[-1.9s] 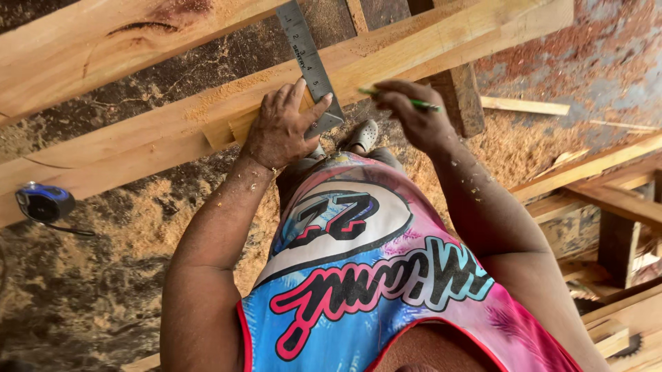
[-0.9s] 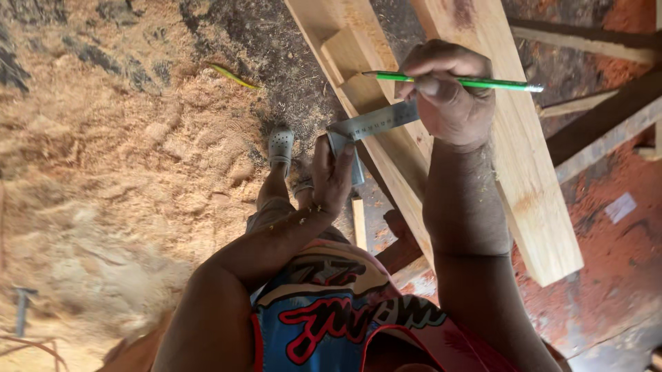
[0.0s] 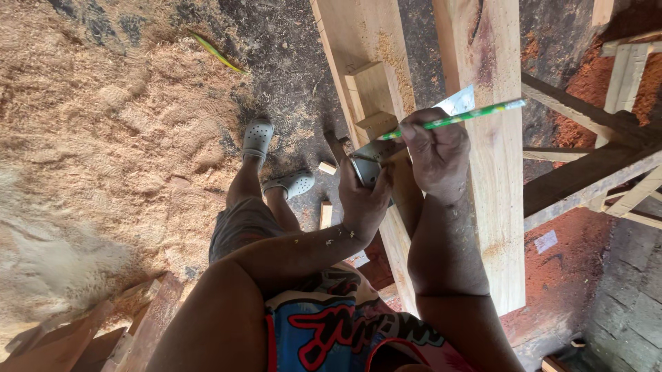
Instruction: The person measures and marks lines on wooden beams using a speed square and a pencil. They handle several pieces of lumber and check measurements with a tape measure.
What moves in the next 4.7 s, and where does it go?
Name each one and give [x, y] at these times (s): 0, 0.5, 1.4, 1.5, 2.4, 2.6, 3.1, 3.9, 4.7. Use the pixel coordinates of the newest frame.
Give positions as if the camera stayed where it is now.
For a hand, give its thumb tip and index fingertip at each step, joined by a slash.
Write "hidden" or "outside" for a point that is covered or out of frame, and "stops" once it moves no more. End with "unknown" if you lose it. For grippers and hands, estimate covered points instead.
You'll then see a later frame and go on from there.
metal try square: [381, 151] [377, 152] [379, 152] [379, 151] [385, 145] [382, 147] [158, 156] [120, 92] [296, 119]
green pencil: [451, 120] [435, 117] [439, 120] [439, 120] [504, 137] [522, 191] [451, 304] [538, 62] [543, 287]
short squared wooden beam: [407, 191] [407, 191] [407, 191] [407, 191] [407, 191] [407, 191] [414, 211] [504, 66] [510, 84]
left hand: [388, 167]/[373, 160] [388, 167]/[373, 161] [388, 168]/[374, 156] [389, 168]/[374, 157] [388, 168]/[374, 163] [369, 180]/[356, 171] [170, 175]/[151, 174] [118, 114]/[106, 118] [273, 147]/[262, 122]
right hand: [408, 125]/[407, 125] [391, 125]/[394, 124] [395, 129]/[397, 128] [395, 129]/[398, 127] [486, 107]/[478, 99] [514, 170]/[510, 161] [418, 298]/[456, 281] [496, 67]/[535, 48] [528, 257]/[535, 249]

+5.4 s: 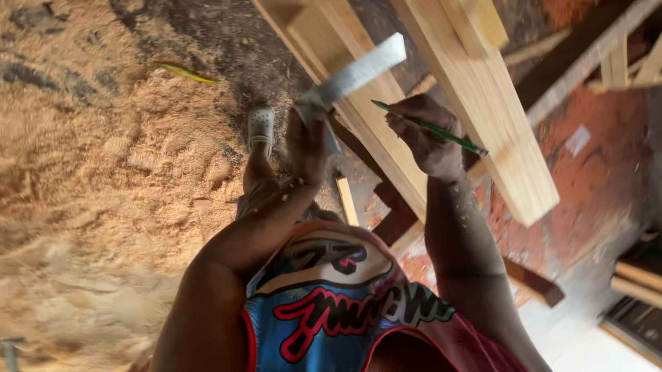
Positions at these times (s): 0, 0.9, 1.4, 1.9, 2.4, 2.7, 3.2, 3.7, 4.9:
metal try square: [341, 85] [321, 39] [318, 49] [319, 50] [331, 38] [340, 68] [451, 177] [476, 224] [476, 221]
green pencil: [430, 128] outside outside outside outside [469, 106] [430, 223] [451, 250] [450, 261]
left hand: [318, 111]/[314, 103] [327, 53]/[301, 46] [330, 58]/[311, 54] [331, 58]/[313, 57] [334, 62]/[316, 58] [331, 112]/[333, 74] [404, 213]/[451, 213] [431, 251]/[478, 237] [431, 241]/[458, 241]
right hand: [398, 123]/[395, 112] outside [312, 15]/[316, 14] [317, 7]/[320, 9] outside [439, 109]/[434, 94] [417, 217]/[407, 209] [443, 242]/[438, 237] [456, 257]/[440, 248]

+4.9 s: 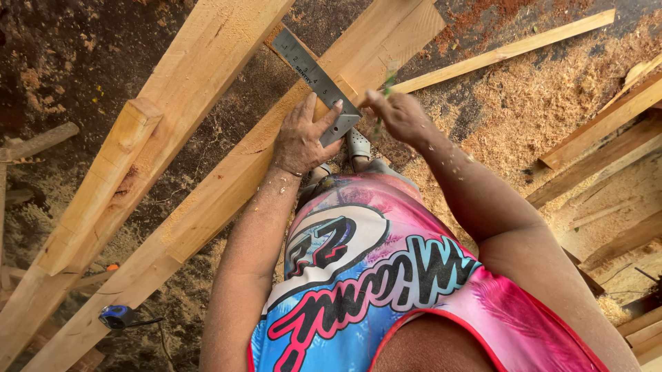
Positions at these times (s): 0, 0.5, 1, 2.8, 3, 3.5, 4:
metal try square: [317, 79] [315, 78] [313, 77] [133, 326] [140, 274] [283, 115] [319, 85]
green pencil: [385, 95] [391, 94] [373, 96] [268, 139] [272, 131] [351, 141] [368, 110]
short squared wooden beam: [259, 165] [259, 165] [259, 165] [221, 167] [256, 168] stops
left hand: [340, 143]/[342, 104] [343, 142]/[342, 104] [345, 141]/[341, 103] [88, 311]/[45, 342] [148, 268]/[104, 281] [317, 169]/[303, 128] [344, 150]/[340, 101]
right hand: [372, 96]/[366, 107] [368, 89]/[363, 88] [354, 96]/[350, 81] [248, 174]/[243, 152] [266, 175]/[252, 160] [326, 151]/[325, 149] [351, 121]/[347, 121]

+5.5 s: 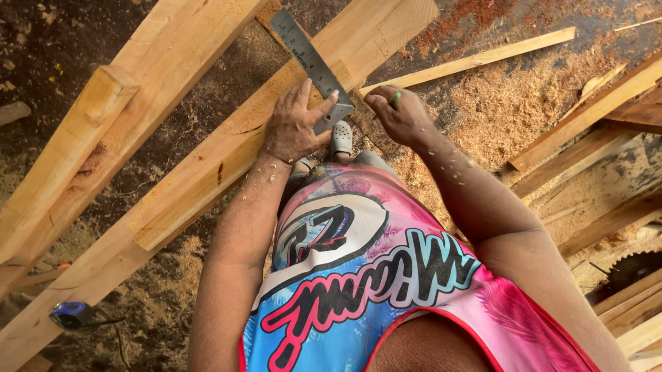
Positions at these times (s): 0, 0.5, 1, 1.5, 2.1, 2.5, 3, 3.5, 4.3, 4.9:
metal try square: [311, 62] [352, 60] [261, 89] [258, 78] [258, 77] [257, 76] [278, 57] [279, 57] [277, 52] [294, 62]
green pencil: [395, 98] [397, 100] [324, 106] [364, 100] [320, 83] [333, 99] [384, 75] [379, 73] [334, 64] [340, 81]
short squared wooden beam: [243, 155] [246, 150] [276, 106] [276, 106] [276, 106] [276, 106] [276, 106] [276, 106] [276, 106] [306, 95]
left hand: [338, 130]/[335, 92] [237, 185]/[209, 154] [297, 152]/[262, 99] [294, 142]/[289, 103] [298, 143]/[288, 101] [295, 142]/[288, 102] [310, 120]/[307, 80] [313, 118]/[308, 80] [316, 118]/[310, 78] [308, 131]/[293, 84]
right hand: [369, 98]/[366, 101] [377, 88]/[370, 95] [306, 115]/[303, 122] [364, 73]/[353, 99] [308, 80]/[301, 75] [318, 96]/[315, 99] [376, 68]/[367, 71] [370, 66]/[361, 67] [322, 62]/[317, 59] [323, 88]/[321, 97]

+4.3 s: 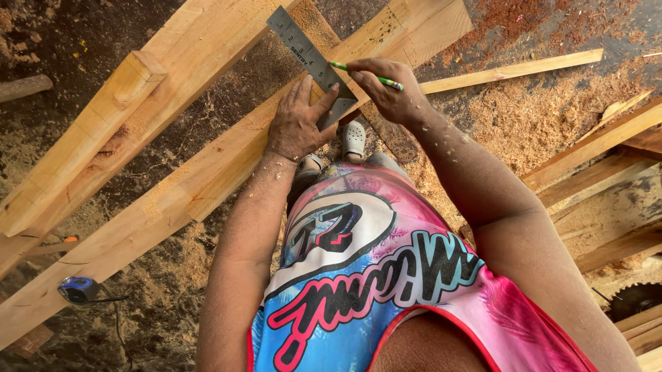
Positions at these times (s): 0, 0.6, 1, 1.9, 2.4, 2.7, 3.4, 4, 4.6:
metal try square: [310, 58] [324, 68] [391, 78] [228, 129] [230, 129] [230, 129] [226, 129] [244, 113] [245, 111]
green pencil: [366, 75] [367, 90] [433, 107] [285, 161] [303, 153] [320, 149] [295, 177] [328, 147] [304, 138]
short squared wooden beam: [302, 112] [337, 104] [300, 116] [302, 107] stops
left hand: [340, 125]/[339, 85] [332, 137]/[322, 90] [245, 192]/[224, 166] [257, 185]/[250, 151] [259, 180]/[256, 152] [255, 188]/[256, 155] [255, 187]/[253, 154] [275, 170]/[270, 138] [275, 169]/[271, 137]
right hand: [356, 72]/[349, 68] [349, 96]/[346, 103] [403, 123]/[399, 123] [268, 167]/[266, 168] [287, 149]/[284, 152] [313, 143]/[310, 145] [284, 180]/[282, 173] [315, 147]/[315, 137] [293, 141]/[290, 130]

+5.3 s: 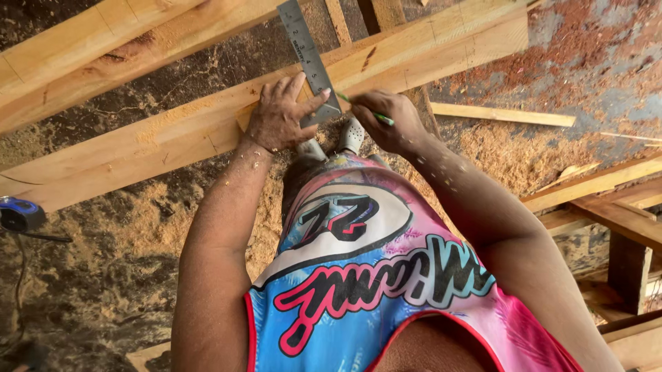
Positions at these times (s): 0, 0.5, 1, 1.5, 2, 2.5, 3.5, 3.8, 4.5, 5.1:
metal try square: [309, 57] [304, 101] [258, 174] [225, 157] [218, 154] [222, 155] [225, 156] [223, 155] [216, 149] [185, 240]
green pencil: [366, 110] [377, 34] [296, 88] [139, 172] [144, 153] [156, 143] [167, 151] [165, 144] [140, 113] [321, 102]
short squared wooden beam: [378, 60] [361, 56] [303, 110] [262, 129] [262, 129] [262, 129] [262, 129] [262, 129] [262, 129] [332, 91]
left hand: [320, 130]/[328, 93] [304, 153]/[288, 126] [276, 201]/[272, 197] [235, 165]/[237, 167] [227, 158]/[229, 164] [229, 158]/[231, 164] [230, 154]/[230, 163] [227, 151]/[226, 160] [231, 153]/[228, 163] [208, 245]/[210, 247]
right hand: [357, 107]/[354, 103] [368, 80]/[363, 35] [298, 111]/[286, 88] [124, 153]/[134, 171] [154, 160]/[147, 158] [171, 162]/[172, 157] [182, 170]/[181, 165] [181, 161]/[177, 161] [142, 126]/[150, 128] [338, 129]/[315, 91]

